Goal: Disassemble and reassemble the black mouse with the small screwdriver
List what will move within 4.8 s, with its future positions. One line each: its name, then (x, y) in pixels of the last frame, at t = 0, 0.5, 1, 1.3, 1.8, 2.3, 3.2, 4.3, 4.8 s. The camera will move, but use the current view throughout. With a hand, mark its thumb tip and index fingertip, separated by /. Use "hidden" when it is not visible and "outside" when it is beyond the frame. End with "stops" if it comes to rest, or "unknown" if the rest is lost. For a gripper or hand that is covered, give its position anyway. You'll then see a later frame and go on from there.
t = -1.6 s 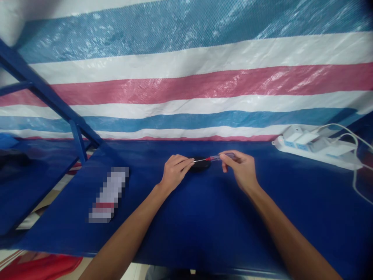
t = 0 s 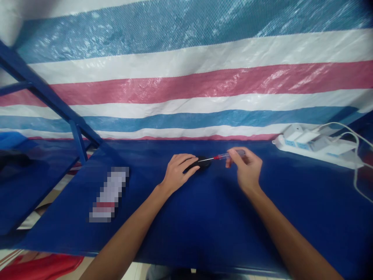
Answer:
black computer mouse: (198, 163) (204, 166) stops
small screwdriver with red and clear handle: (219, 157) (230, 158) (224, 160) stops
left hand: (198, 167)/(199, 159) (201, 175)/(209, 169) stops
right hand: (230, 150)/(229, 153) (236, 150)/(234, 154) (224, 155)/(224, 155) (223, 158)/(230, 151) (227, 157)/(228, 145) stops

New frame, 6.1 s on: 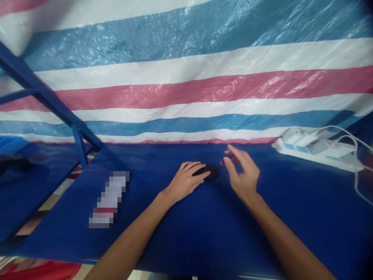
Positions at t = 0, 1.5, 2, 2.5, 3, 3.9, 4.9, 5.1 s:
small screwdriver with red and clear handle: (223, 162) (223, 161) (223, 163) (223, 161) (223, 161) (222, 161) (223, 161) (230, 165)
right hand: (228, 160)/(228, 147) (230, 158)/(227, 145) (226, 158)/(227, 147) (231, 158)/(228, 145) (233, 158)/(229, 145) (231, 157)/(229, 147) (228, 158)/(230, 145) (234, 155)/(238, 142)

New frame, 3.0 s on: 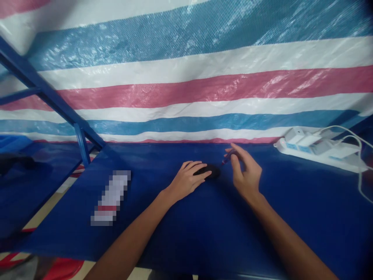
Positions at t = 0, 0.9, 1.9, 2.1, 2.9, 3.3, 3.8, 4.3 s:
small screwdriver with red and clear handle: (224, 160) (224, 161) (224, 161) (231, 165) (214, 187) stops
left hand: (203, 179)/(212, 173) (203, 179)/(212, 173) (204, 179)/(212, 173) (200, 179)/(210, 168) (195, 165)/(198, 159) (195, 166)/(198, 159) (196, 167)/(198, 164) (196, 167)/(198, 167)
right hand: (234, 157)/(230, 145) (232, 157)/(231, 147) (229, 158)/(232, 144) (235, 154)/(240, 142) (214, 169)/(217, 164) (208, 172)/(211, 161) stops

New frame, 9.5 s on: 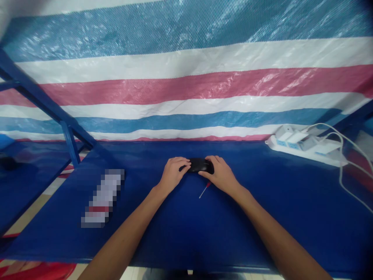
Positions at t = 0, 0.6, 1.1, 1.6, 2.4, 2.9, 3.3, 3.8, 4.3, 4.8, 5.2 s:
small screwdriver with red and clear handle: (208, 184) (208, 184) (208, 184) (208, 184) (208, 184) (208, 184) (208, 184) (208, 184) (208, 184) (208, 184) (217, 165)
left hand: (190, 166)/(192, 166) (190, 166)/(192, 165) (190, 165)/(192, 166) (190, 166)/(192, 166) (189, 165)/(192, 165) (189, 166)/(192, 164) (190, 166)/(192, 165) (194, 170)/(193, 156) (196, 169)/(194, 158) (192, 169)/(196, 159) (193, 171)/(200, 161)
right hand: (201, 171)/(204, 160) (201, 171)/(204, 161) (201, 171)/(204, 161) (201, 171)/(204, 160) (201, 171)/(204, 161) (201, 171)/(204, 161) (201, 171)/(205, 160) (202, 166)/(205, 157) (207, 163)/(204, 163) (209, 166)/(214, 167) (225, 151)/(225, 146)

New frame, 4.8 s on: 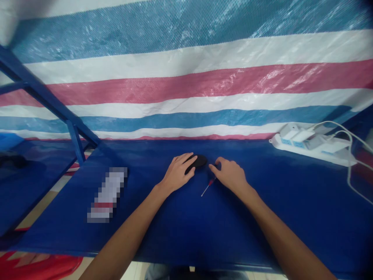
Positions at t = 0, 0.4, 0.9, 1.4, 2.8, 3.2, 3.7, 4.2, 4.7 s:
black computer mouse: (196, 163) (200, 164) (202, 166) (204, 167) (204, 167) (204, 167) (204, 167) (204, 167) hidden
small screwdriver with red and clear handle: (211, 182) (219, 164) (220, 157) stops
left hand: (194, 167)/(198, 157) (195, 169)/(202, 160) (196, 171)/(205, 164) (198, 173)/(208, 166) stops
right hand: (211, 165)/(216, 166) (227, 150)/(227, 144) (226, 155)/(226, 145) (223, 155)/(224, 142) (222, 156)/(226, 139) (222, 156)/(225, 138) (222, 155)/(225, 140) (222, 157)/(225, 139) (224, 155)/(229, 138)

